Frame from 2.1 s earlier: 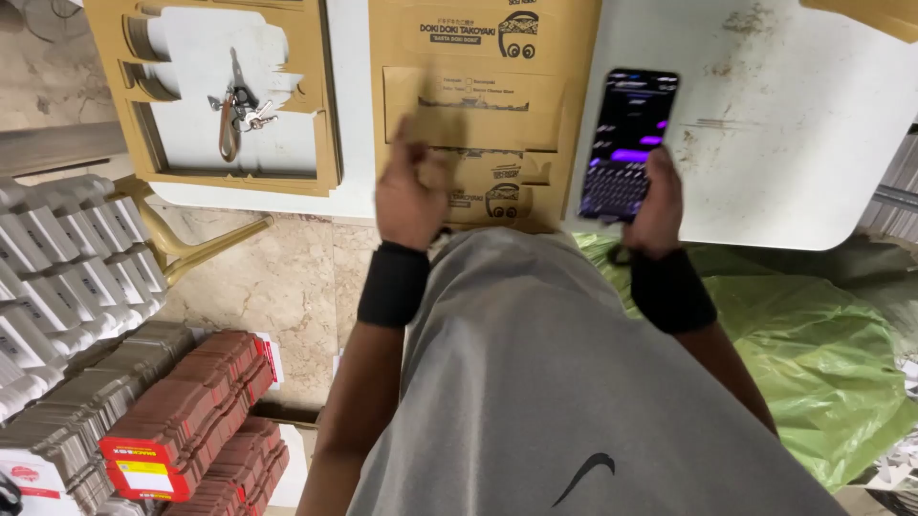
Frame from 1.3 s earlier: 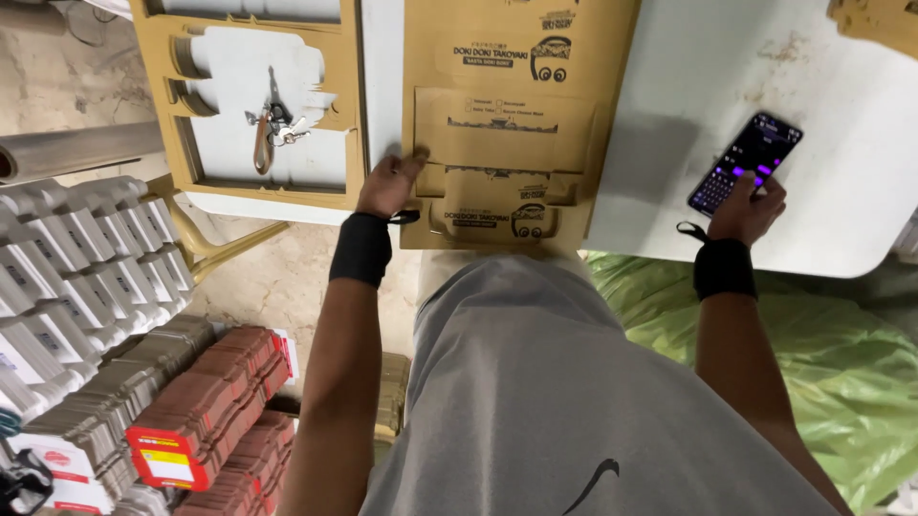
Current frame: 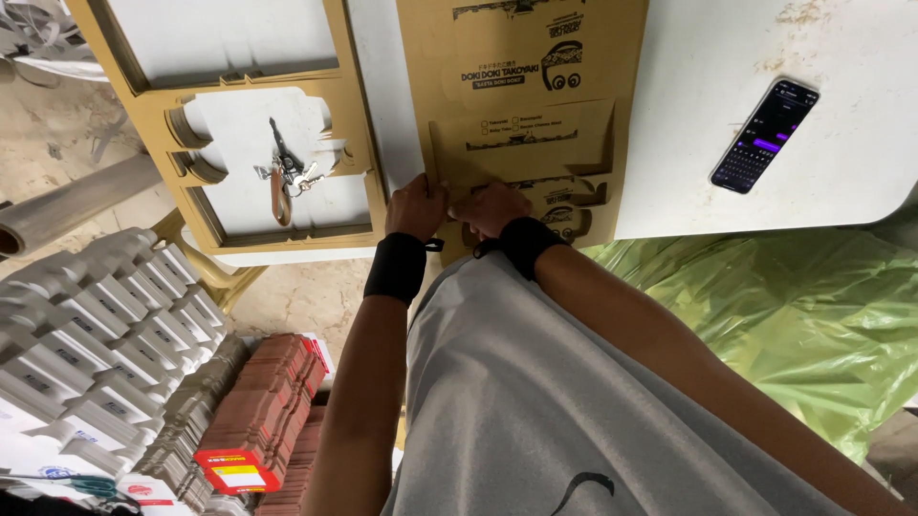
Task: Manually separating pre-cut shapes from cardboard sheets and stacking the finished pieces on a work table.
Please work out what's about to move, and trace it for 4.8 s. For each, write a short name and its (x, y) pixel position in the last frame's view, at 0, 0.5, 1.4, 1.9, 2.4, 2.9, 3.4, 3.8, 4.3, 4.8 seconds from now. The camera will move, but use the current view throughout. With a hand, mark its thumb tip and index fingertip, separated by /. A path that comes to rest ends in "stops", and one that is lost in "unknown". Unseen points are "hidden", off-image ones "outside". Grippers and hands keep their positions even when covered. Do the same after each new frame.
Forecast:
batch of printed brown die-cut cardboard sheets: (519, 100) (522, 100) (513, 92) (521, 99) (519, 89) (525, 94) (512, 79) (524, 66) (502, 71) (510, 92)
left hand: (442, 182)/(434, 198) (443, 192)/(437, 205) (503, 176)/(465, 160) (450, 205)/(431, 203) (452, 211)/(428, 205) (447, 142)/(415, 128) (440, 93)/(429, 126) (486, 126)/(464, 162) (427, 88)/(433, 116) (476, 128)/(474, 174)
right hand: (446, 212)/(469, 230) (459, 213)/(477, 229) (475, 218)/(483, 228) (460, 204)/(488, 226) (667, 182)/(666, 196) (595, 164)/(602, 161) (463, 130)/(480, 167) (468, 149)/(482, 171) (459, 147)/(477, 153) (475, 175)/(485, 178)

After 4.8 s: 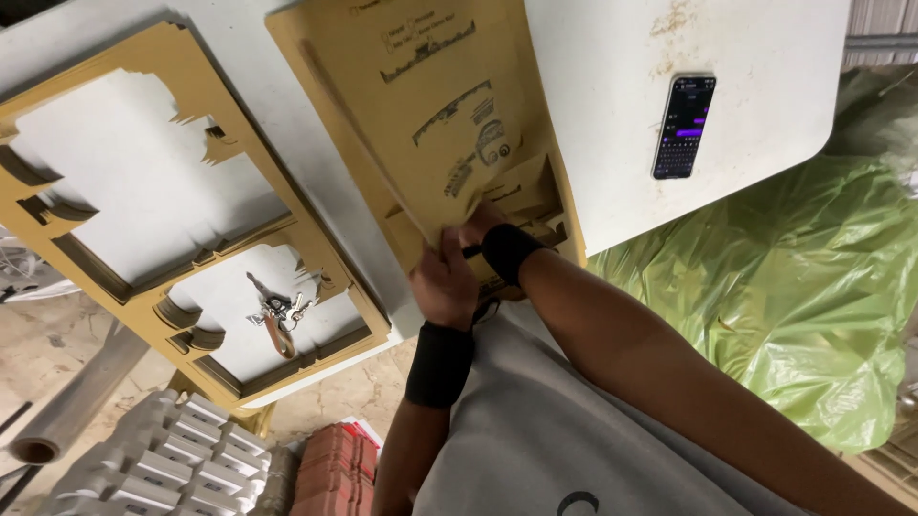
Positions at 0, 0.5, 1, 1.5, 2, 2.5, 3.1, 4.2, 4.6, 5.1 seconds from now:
batch of printed brown die-cut cardboard sheets: (456, 165) (447, 166) (450, 158) (462, 152) (470, 155) (455, 155) (451, 154) (452, 158) (444, 161) (430, 162)
left hand: (440, 226)/(453, 265) (396, 211)/(404, 233) (421, 219)/(381, 213) (552, 193)/(504, 144) (562, 190)/(498, 136) (543, 183)/(482, 140) (534, 190)/(479, 137) (531, 195)/(483, 144) (542, 308)/(521, 271) (525, 316)/(520, 313)
right hand: (452, 234)/(462, 233) (433, 232)/(451, 225) (553, 172)/(573, 157) (547, 177)/(568, 167) (571, 183)/(580, 163) (539, 179)/(556, 174) (540, 157)/(544, 166) (571, 237)/(567, 224) (555, 256)/(557, 246) (548, 285)/(542, 279)

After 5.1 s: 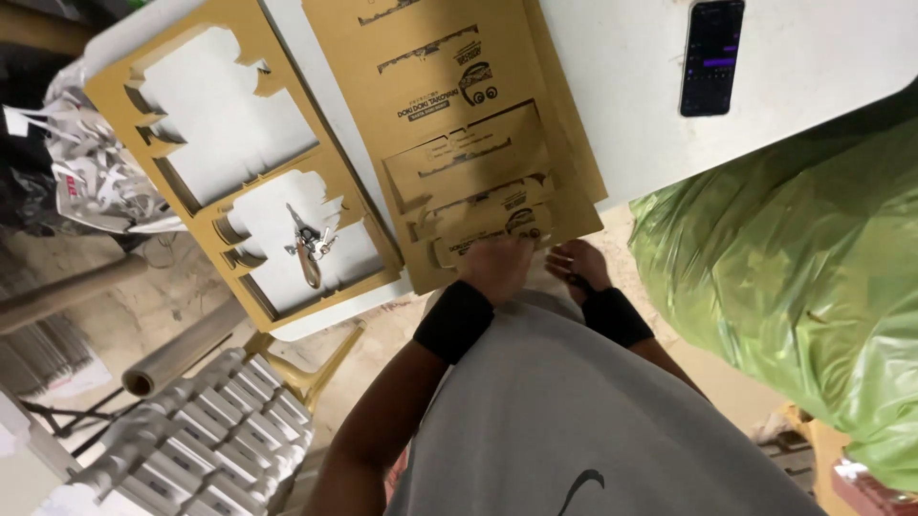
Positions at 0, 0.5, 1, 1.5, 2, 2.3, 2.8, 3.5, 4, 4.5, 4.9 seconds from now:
batch of printed brown die-cut cardboard sheets: (438, 107) (438, 125) (444, 112) (465, 91) (468, 102) (476, 89) (593, 14) outside (573, 40) outside (566, 2)
bunch of brown cut-out box blanks: (480, 193) (491, 194) (635, 241) outside outside outside stops
left hand: (527, 258)/(521, 254) (530, 220)/(513, 239) (529, 194)/(520, 188) (533, 239)/(534, 238) (533, 251)/(531, 242) (533, 230)/(529, 237) (555, 129)/(538, 100) unknown
right hand: (563, 242)/(560, 241) (519, 226)/(527, 229) (681, 272)/(693, 270) outside outside outside (720, 107)/(754, 66) (683, 94)/(725, 53) (620, 124)/(636, 54) (615, 124)/(616, 106) (622, 156)/(618, 126)

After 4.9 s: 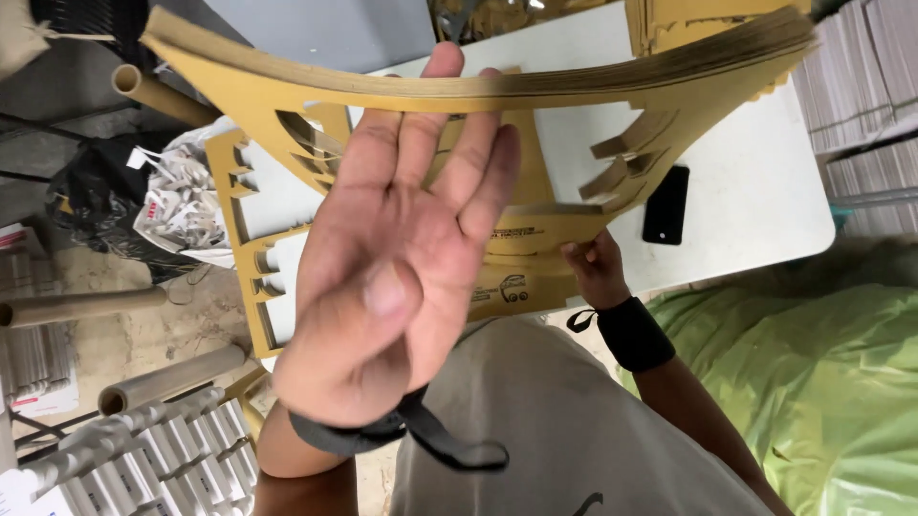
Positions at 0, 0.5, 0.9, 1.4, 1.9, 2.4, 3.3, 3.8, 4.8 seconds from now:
batch of printed brown die-cut cardboard sheets: (502, 122) (483, 213) (488, 218) (488, 214) (485, 216) (485, 213) (481, 211) (481, 209) (475, 206)
left hand: (410, 281)/(427, 79) (438, 118)/(436, 113) (426, 277)/(420, 277) (452, 325)/(438, 317) (456, 317)/(436, 314) (440, 308)/(435, 313) (438, 298)/(436, 301) (439, 299)/(431, 301) (442, 301)/(428, 306)
right hand: (567, 244)/(569, 226) (545, 247)/(549, 245) (550, 248)/(554, 249) (533, 243)/(549, 241) (515, 237)/(553, 229) (526, 241)/(550, 232) (530, 240)/(548, 235) (473, 314)/(480, 321) (445, 301)/(462, 313)

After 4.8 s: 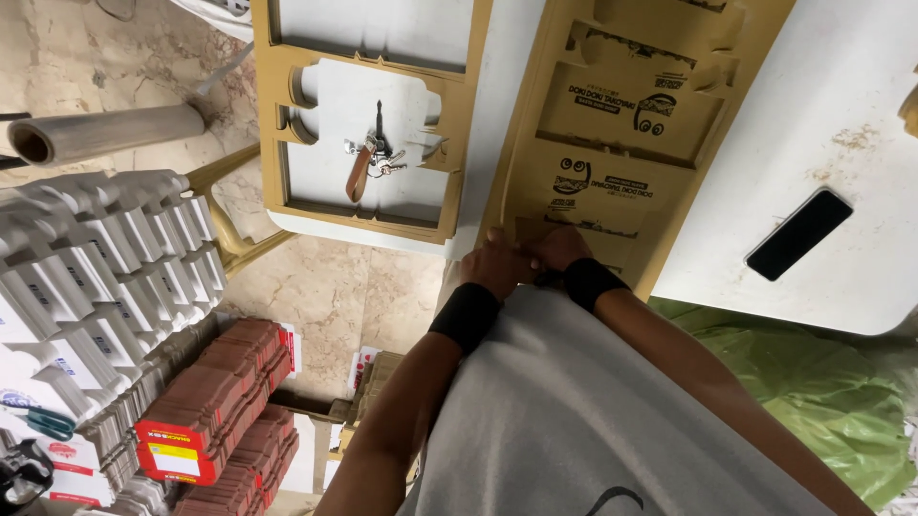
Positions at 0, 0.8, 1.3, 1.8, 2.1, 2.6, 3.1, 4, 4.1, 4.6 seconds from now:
left hand: (522, 249)/(497, 239) (515, 271)/(513, 260) (503, 265)/(522, 275) (498, 276)/(482, 275) (421, 255)/(423, 218) (442, 245)/(432, 225) (483, 138)/(439, 96) (490, 94)/(445, 77) (480, 130)/(457, 110) (518, 242)/(516, 222)
right hand: (520, 243)/(532, 264) (527, 251)/(542, 269) (567, 276)/(594, 287) (561, 279)/(581, 287) (563, 273)/(587, 282) (566, 276)/(588, 284) (570, 273)/(590, 286) (569, 272)/(592, 289) (570, 273)/(593, 286) (633, 277)/(627, 283)

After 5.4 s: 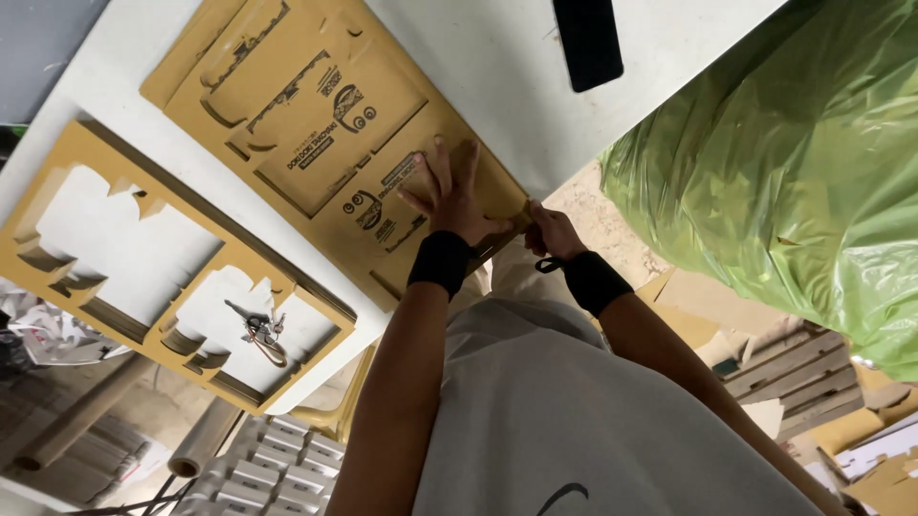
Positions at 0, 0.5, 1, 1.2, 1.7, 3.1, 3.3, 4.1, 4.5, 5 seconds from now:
black smartphone: (588, 36) (588, 36) (588, 36) (588, 36) (588, 8) (582, 21) stops
batch of printed brown die-cut cardboard sheets: (366, 165) (361, 158) (360, 145) (356, 153) (356, 163) (364, 169) (357, 172) (374, 158) (379, 148) (363, 168)
left hand: (510, 227)/(473, 142) (486, 220)/(472, 138) (497, 213)/(473, 140) (505, 221)/(473, 140) (514, 225)/(476, 142) (337, 224)/(335, 233) (337, 224)/(339, 235) (341, 225)/(351, 245) (350, 248)/(348, 253) (367, 266)/(353, 268)
right hand: (532, 199)/(522, 225) (533, 200)/(526, 233) (507, 195)/(513, 226) (549, 165)/(555, 177) (571, 56)/(621, 6) (400, 208)/(408, 205) (356, 226)/(384, 243) (405, 226)/(396, 221) (396, 227)/(410, 229) (365, 226)/(387, 241)

